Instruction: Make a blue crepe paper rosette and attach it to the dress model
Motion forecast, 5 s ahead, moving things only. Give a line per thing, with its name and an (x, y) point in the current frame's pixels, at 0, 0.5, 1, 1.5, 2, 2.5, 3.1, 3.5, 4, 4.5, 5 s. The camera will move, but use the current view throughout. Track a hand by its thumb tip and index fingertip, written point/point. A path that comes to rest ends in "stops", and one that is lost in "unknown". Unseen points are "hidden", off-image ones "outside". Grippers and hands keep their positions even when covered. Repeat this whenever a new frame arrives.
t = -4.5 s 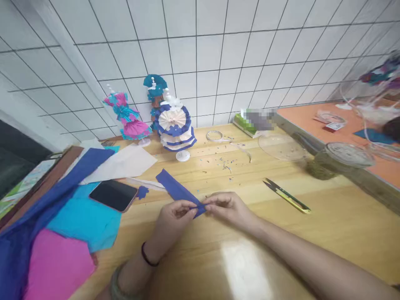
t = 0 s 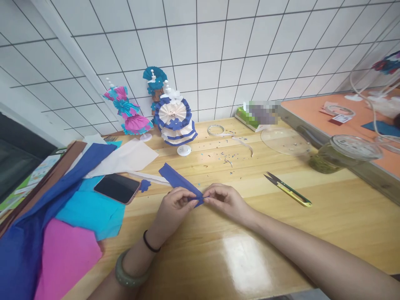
left hand: (196, 201)/(197, 198) (198, 203)/(200, 204) (197, 203)/(197, 200) (194, 201)/(194, 199) (193, 201)/(195, 200) (195, 202)/(194, 202) (199, 205)/(201, 200) (197, 205)/(200, 208) unknown
right hand: (206, 200)/(204, 201) (205, 203)/(200, 202) (208, 201)/(203, 197) (209, 199)/(204, 197) (209, 198)/(206, 198) (209, 200)/(203, 199) (208, 204)/(202, 202) (204, 204)/(199, 202) (198, 203)/(195, 195) (205, 201)/(200, 199) (205, 199)/(199, 195)

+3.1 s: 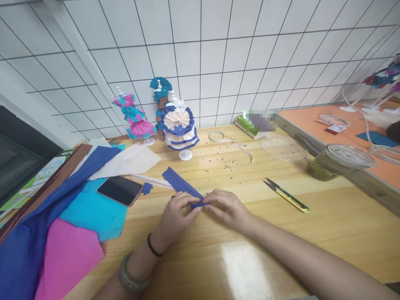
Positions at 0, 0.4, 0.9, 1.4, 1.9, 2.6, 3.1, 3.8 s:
left hand: (199, 208)/(202, 203) (198, 208)/(200, 211) unknown
right hand: (208, 207)/(203, 205) (205, 207)/(200, 205) (199, 206)/(196, 199) (205, 204)/(201, 202) (206, 203)/(200, 198) (209, 200)/(204, 198) (207, 202)/(203, 200) (207, 203)/(203, 200)

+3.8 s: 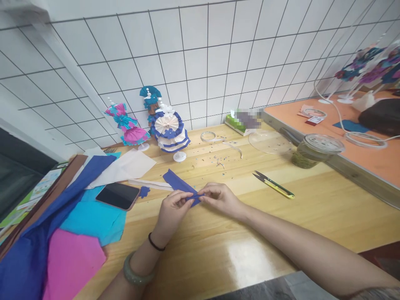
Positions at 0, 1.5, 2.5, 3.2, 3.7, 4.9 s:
long blue crepe paper strip: (181, 185) (183, 186) (182, 185) (198, 178) (197, 194) (216, 196)
left hand: (193, 200)/(194, 197) (192, 201)/(191, 198) (196, 206)/(197, 200) (196, 206)/(199, 201) (186, 197)/(186, 195) (184, 194)/(182, 194)

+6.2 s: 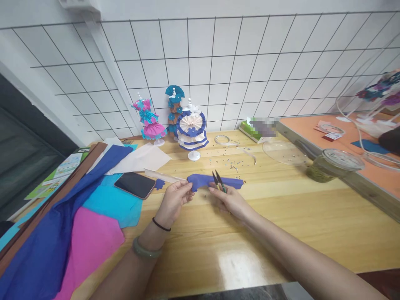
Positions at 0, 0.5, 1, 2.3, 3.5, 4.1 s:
long blue crepe paper strip: (214, 182) (216, 192) (213, 193) (214, 185) stops
yellow and black thread snips: (221, 186) (215, 217) (236, 215) (223, 218) (226, 185) (228, 185)
left hand: (194, 185)/(192, 187) (196, 185)/(195, 189) (199, 189)/(199, 190) (197, 185)/(194, 191) (202, 202)/(209, 192) (202, 199)/(205, 188)
right hand: (210, 188)/(209, 188) (215, 204)/(209, 217) (226, 204)/(217, 200) (224, 206)/(215, 220) (215, 201)/(212, 186) (219, 193)/(217, 194)

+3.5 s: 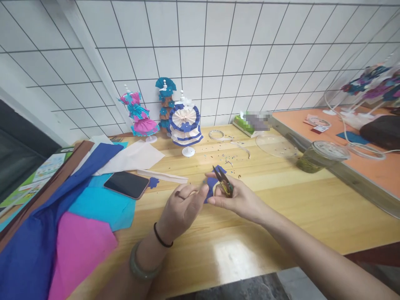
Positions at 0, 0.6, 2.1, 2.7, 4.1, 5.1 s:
long blue crepe paper strip: (212, 182) (211, 182) (216, 185) (219, 189) (222, 191) (224, 195)
yellow and black thread snips: (224, 182) (226, 182) (226, 224) (221, 222) (218, 218) (216, 215)
left hand: (199, 199)/(206, 189) (198, 196)/(201, 184) (203, 195)/(200, 190) (204, 198)/(201, 187) (206, 201)/(203, 188) (208, 203)/(205, 189)
right hand: (212, 197)/(209, 182) (216, 189)/(213, 190) (223, 210)/(218, 222) (218, 207)/(212, 219) stops

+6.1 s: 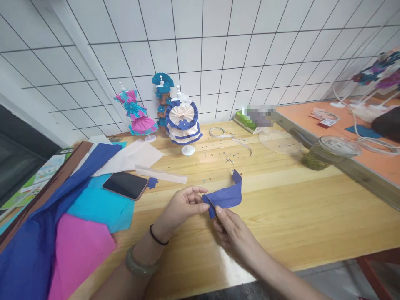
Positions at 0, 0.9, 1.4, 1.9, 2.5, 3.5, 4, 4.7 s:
long blue crepe paper strip: (226, 196) (245, 180) (256, 168) (255, 166) (252, 165) (127, 168) (122, 179) (122, 179)
yellow and black thread snips: (217, 215) (234, 194) (281, 154) (265, 156) (259, 197) stops
small pleated blue paper piece: hidden (204, 204) (204, 204) (204, 203) (204, 203) (208, 209) (191, 186) (199, 185)
left hand: (209, 207)/(207, 192) (205, 205)/(204, 191) (205, 203)/(204, 192) (204, 202)/(203, 192) (206, 203)/(205, 194) (209, 210)/(209, 197) (194, 186)/(189, 175) (182, 178)/(181, 174)
right hand: (217, 207)/(219, 225) (235, 187)/(229, 200) (284, 148)/(274, 158) (271, 162)/(266, 169) (263, 166)/(257, 162) (151, 165)/(137, 166) (193, 191)/(192, 175) (208, 190)/(200, 175)

